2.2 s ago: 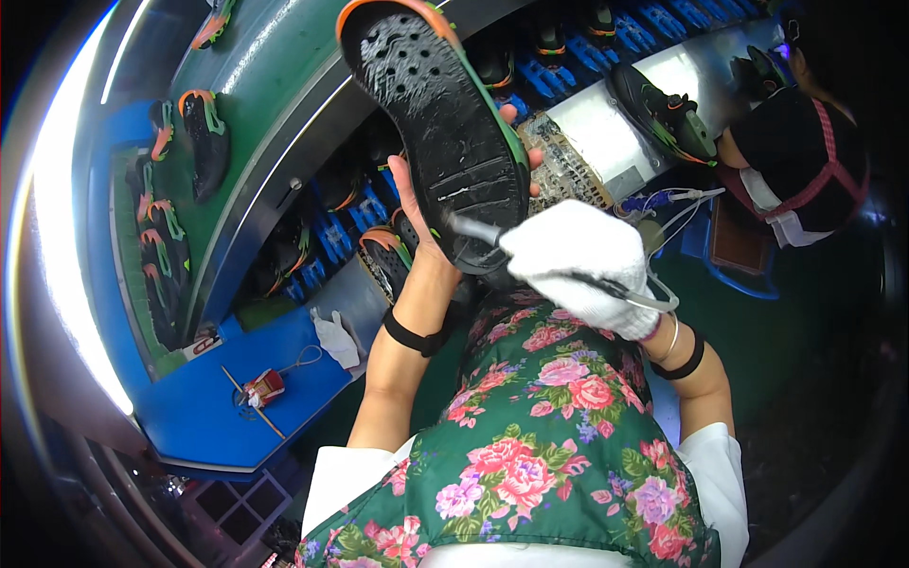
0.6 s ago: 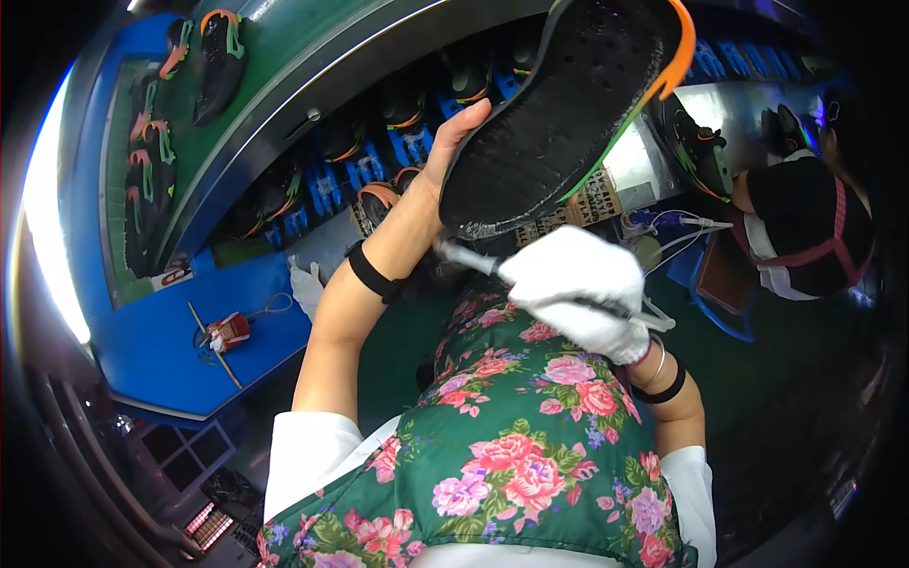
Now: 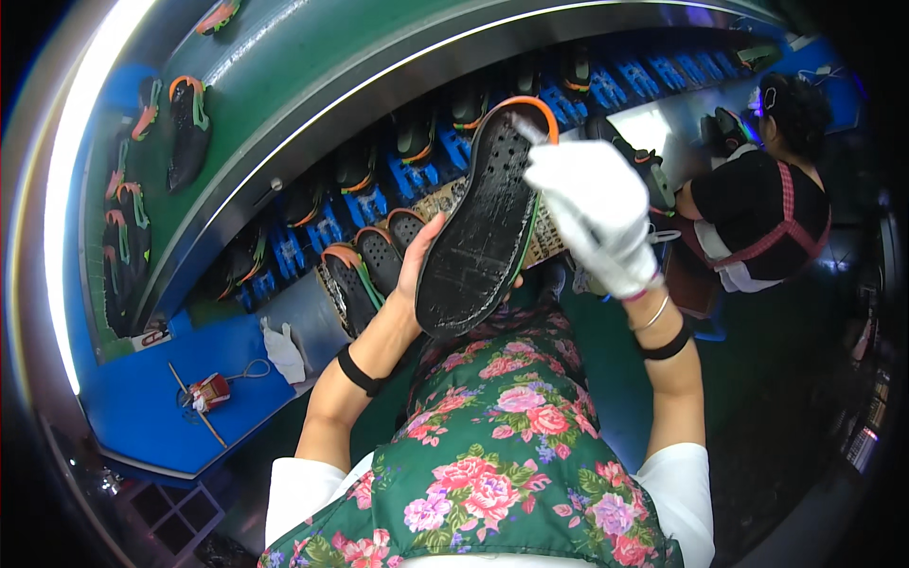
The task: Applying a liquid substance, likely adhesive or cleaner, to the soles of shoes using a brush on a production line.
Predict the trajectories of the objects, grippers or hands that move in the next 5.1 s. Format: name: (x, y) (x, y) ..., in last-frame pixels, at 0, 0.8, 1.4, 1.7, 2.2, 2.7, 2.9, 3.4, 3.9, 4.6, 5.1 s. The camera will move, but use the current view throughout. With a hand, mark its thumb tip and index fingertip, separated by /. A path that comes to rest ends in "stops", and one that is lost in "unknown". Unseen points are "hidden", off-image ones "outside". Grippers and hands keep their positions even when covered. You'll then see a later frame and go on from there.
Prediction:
glue brush with feed tube: (568, 177) (533, 285) (527, 267) (571, 245) (685, 225) (666, 204) (666, 189) (547, 220) (530, 243) (518, 220) (489, 272)
black shoe sole with orange and green trim: (483, 220) (210, 189) hidden hidden hidden hidden hidden (201, 113) stops
black shoe sole with orange and green trim: hidden hidden hidden hidden hidden outside (400, 123) (481, 279) (464, 237) (476, 238) (460, 225)
left hand: (436, 208)/(508, 219) (187, 214)/(298, 117) (171, 142)/(217, 83) outside outside outside (237, 35)/(261, 13) (414, 202)/(481, 211) (382, 229)/(478, 205) (396, 241)/(484, 209) (401, 236)/(479, 213)
right hand: (555, 200)/(535, 182) (530, 302)/(527, 285) (512, 274)/(508, 255) (564, 248)/(557, 232) (677, 225)/(674, 212) (656, 199)/(652, 181) (654, 196)/(651, 174) (530, 231)/(522, 204) (510, 257)/(503, 228) (504, 266)/(479, 224) (478, 293)/(453, 268)

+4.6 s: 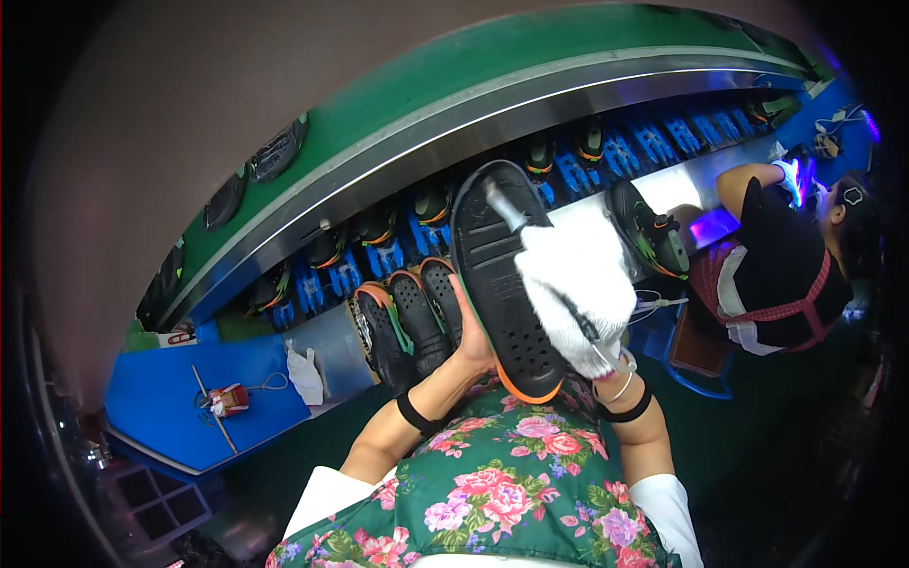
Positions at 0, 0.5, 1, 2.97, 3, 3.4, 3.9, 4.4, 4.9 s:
glue brush with feed tube: (547, 263) (522, 302) (529, 300) (531, 336) (530, 336) (528, 340) (516, 340) (530, 335) (535, 334)
black shoe sole with orange and green trim: (508, 281) (495, 270) (483, 261) (447, 224) (447, 223) (441, 216) (446, 213) (455, 215) (463, 217)
left hand: (444, 277)/(516, 258) (446, 274)/(511, 262) (441, 268)/(508, 260) (433, 239)/(490, 234) (433, 239)/(489, 234) (428, 236)/(483, 225) (414, 227)/(485, 219) (419, 227)/(494, 221) (441, 226)/(505, 229)
right hand: (534, 297)/(520, 264) (511, 319)/(496, 296) (521, 314)/(508, 301) (522, 350)/(513, 336) (522, 350)/(513, 336) (522, 353)/(511, 340) (504, 356)/(497, 345) (520, 345)/(519, 338) (528, 339)/(528, 332)

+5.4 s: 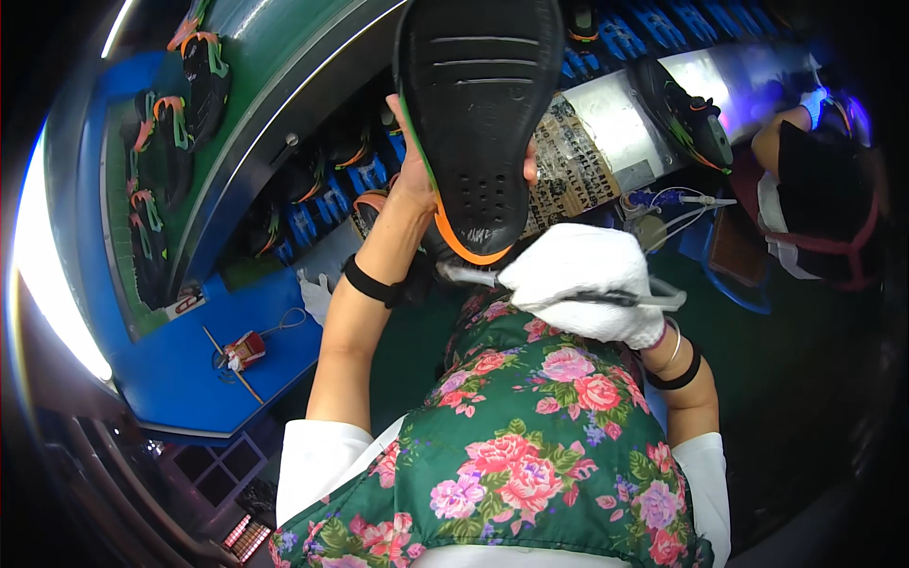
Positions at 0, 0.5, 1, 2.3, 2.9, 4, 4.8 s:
glue brush with feed tube: (540, 288) (554, 273) (632, 207) (597, 199) (574, 220) (575, 271) (552, 263)
black shoe sole with orange and green trim: (476, 121) (530, 140) (509, 156) (535, 184) (514, 141) (467, 105) (526, 119)
left hand: (378, 98)/(520, 108) (442, 86)/(546, 123) (515, 168)/(546, 164) (463, 182)/(555, 168) (454, 144)/(554, 131) (413, 115)/(532, 80) (427, 106)/(545, 112)
right hand: (534, 297)/(519, 285) (537, 285)/(526, 280) (610, 208)/(600, 189) (591, 221)/(571, 183) (560, 228)/(546, 207) (556, 282)/(548, 274) (533, 291)/(515, 281)

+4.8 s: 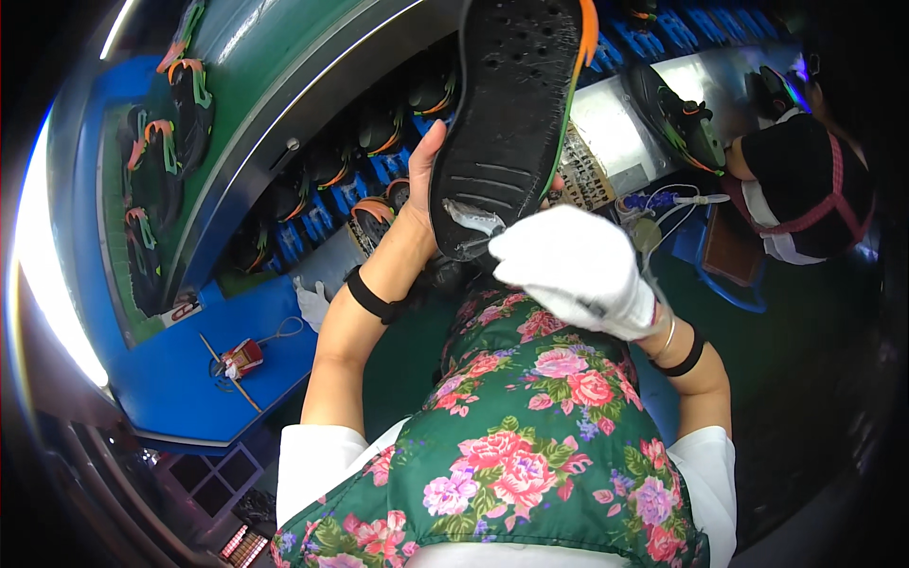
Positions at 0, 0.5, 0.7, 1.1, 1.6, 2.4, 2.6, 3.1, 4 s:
glue brush with feed tube: (540, 258) (534, 286) (526, 287) (506, 286) (578, 176) (483, 295) (558, 255) (556, 225) (743, 191)
black shoe sole with orange and green trim: (514, 121) (552, 160) (546, 152) (522, 130) (487, 173) (454, 122) (340, 130) (228, 83) hidden
left hand: (418, 109)/(533, 114) (463, 137)/(520, 145) (462, 140)/(516, 148) (449, 125)/(503, 131) (449, 161)/(520, 162) (386, 130)/(460, 121) (270, 163)/(392, 104) (202, 104)/(236, 48) unknown
right hand: (522, 286)/(504, 276) (520, 315)/(493, 307) (517, 314)/(502, 308) (497, 304)/(482, 296) (556, 170)/(543, 156) (475, 312)/(464, 306) (546, 274)/(546, 262) (541, 231)/(536, 211) (732, 194)/(730, 177)

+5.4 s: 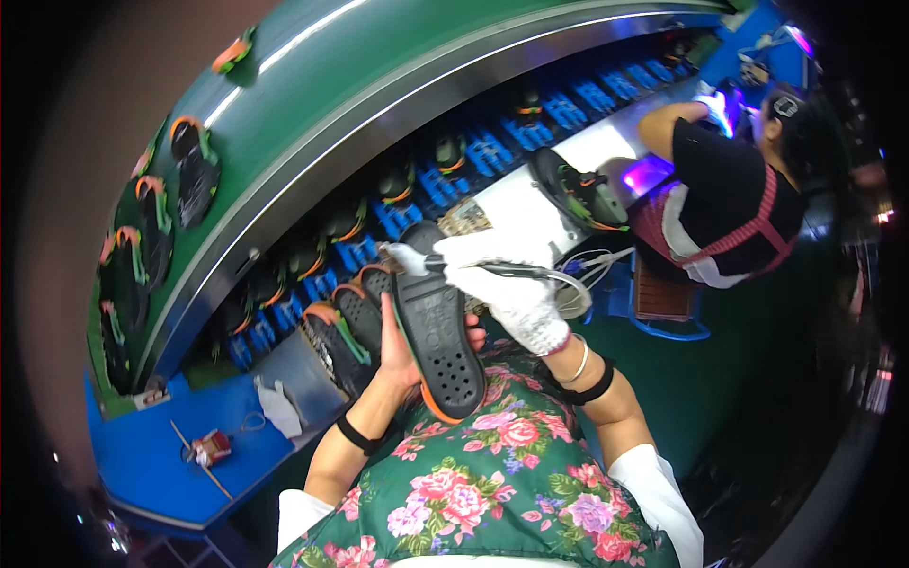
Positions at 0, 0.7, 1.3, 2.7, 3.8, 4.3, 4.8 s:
glue brush with feed tube: (472, 267) (391, 300) (410, 291) (429, 350) (435, 336) (440, 336) (436, 346)
black shoe sole with orange and green trim: (436, 327) (403, 300) (408, 290) (364, 268) (350, 256) (346, 247) (352, 242)
left hand: (370, 297)/(457, 294) (336, 295)/(414, 263) (349, 295)/(408, 262) (308, 276)/(394, 258) (284, 265)/(380, 230) (281, 255)/(376, 224) (281, 249)/(378, 217)
right hand: (452, 274)/(445, 251) (389, 311)/(363, 293) (403, 314)/(378, 296) (418, 359)/(400, 348) (430, 350)/(416, 341) (434, 351)/(424, 342) (430, 361)/(421, 354)

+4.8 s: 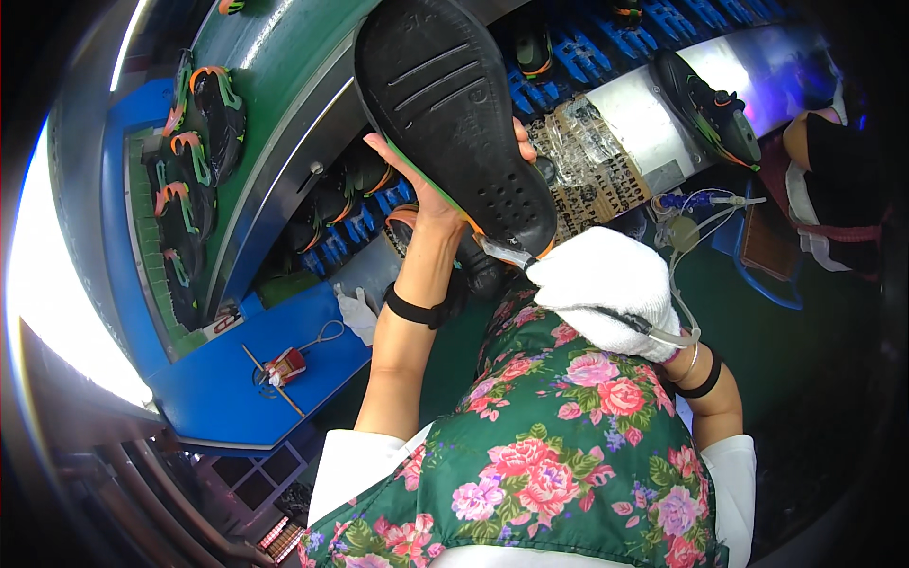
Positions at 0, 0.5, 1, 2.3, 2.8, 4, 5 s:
glue brush with feed tube: (568, 287) (576, 281) (586, 280) (592, 277) (577, 271) (694, 200) (560, 181)
black shoe sole with orange and green trim: (452, 131) (460, 127) (451, 123) (459, 116) (501, 129) (556, 145) (543, 184)
left hand: (350, 145)/(488, 99) (365, 139)/(501, 105) (420, 143)/(514, 121) (361, 128)/(517, 98) (366, 105)/(541, 82) (550, 152)/(578, 153) (492, 203)/(562, 182)
right hand: (555, 304)/(547, 297) (564, 292)/(563, 288) (576, 296)/(571, 288) (579, 298)/(570, 288) (565, 291)/(552, 286) (659, 201)/(653, 177) (553, 215)/(508, 179)

